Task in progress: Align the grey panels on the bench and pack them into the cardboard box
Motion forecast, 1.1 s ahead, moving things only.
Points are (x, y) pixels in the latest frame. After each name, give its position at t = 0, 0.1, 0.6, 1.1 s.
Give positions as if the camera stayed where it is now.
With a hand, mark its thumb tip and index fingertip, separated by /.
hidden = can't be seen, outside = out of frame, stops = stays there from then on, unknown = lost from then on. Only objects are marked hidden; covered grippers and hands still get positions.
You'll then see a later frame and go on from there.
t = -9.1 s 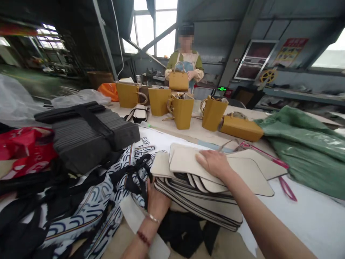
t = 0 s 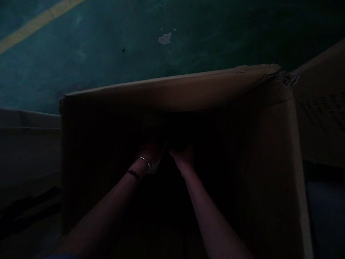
stack of light grey panels: (156, 153) (156, 152) (158, 197) (166, 197)
stack of dark panels: (181, 139) (181, 139) (198, 194) (195, 184)
left hand: (166, 149)/(157, 143) (162, 148)/(154, 141) (158, 200)/(152, 191) (168, 206)/(161, 199)
right hand: (170, 149)/(185, 145) (172, 150)/(186, 144) (195, 193)/(200, 181) (185, 189)/(196, 179)

